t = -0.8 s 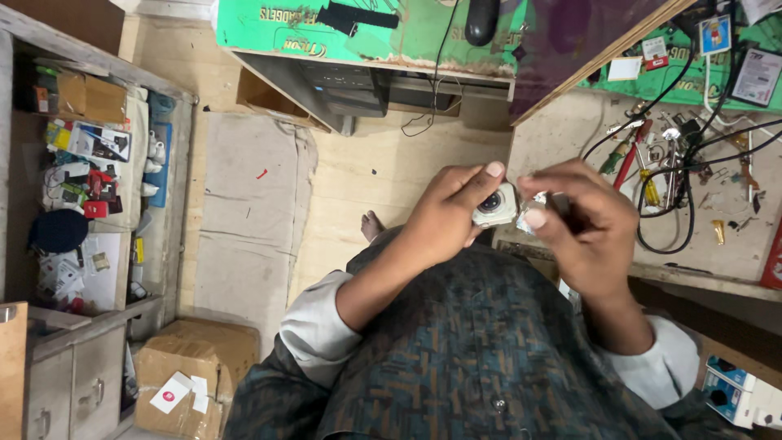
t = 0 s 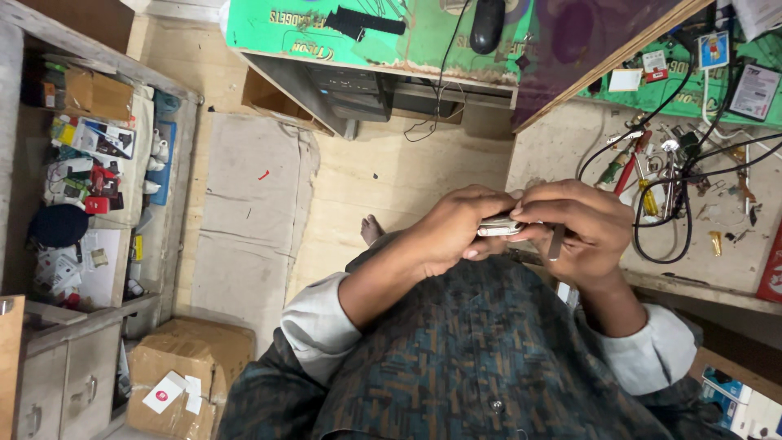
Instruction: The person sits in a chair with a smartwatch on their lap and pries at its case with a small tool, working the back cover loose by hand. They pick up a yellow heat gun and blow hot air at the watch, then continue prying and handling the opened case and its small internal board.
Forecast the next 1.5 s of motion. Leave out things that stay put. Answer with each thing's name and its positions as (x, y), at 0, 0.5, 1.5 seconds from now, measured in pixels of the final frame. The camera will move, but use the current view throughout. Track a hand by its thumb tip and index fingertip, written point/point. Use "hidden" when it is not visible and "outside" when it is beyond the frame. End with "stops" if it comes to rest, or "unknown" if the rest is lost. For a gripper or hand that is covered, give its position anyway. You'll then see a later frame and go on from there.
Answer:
silver smartwatch case: (499, 226) (536, 229) (520, 251)
flat metal pry tool: (556, 242) (605, 250) (565, 291)
left hand: (510, 193)/(517, 220) (524, 249)/(518, 204) (500, 261)/(492, 232)
right hand: (507, 223)/(523, 208) (548, 228)/(567, 211) (537, 257)/(557, 233)

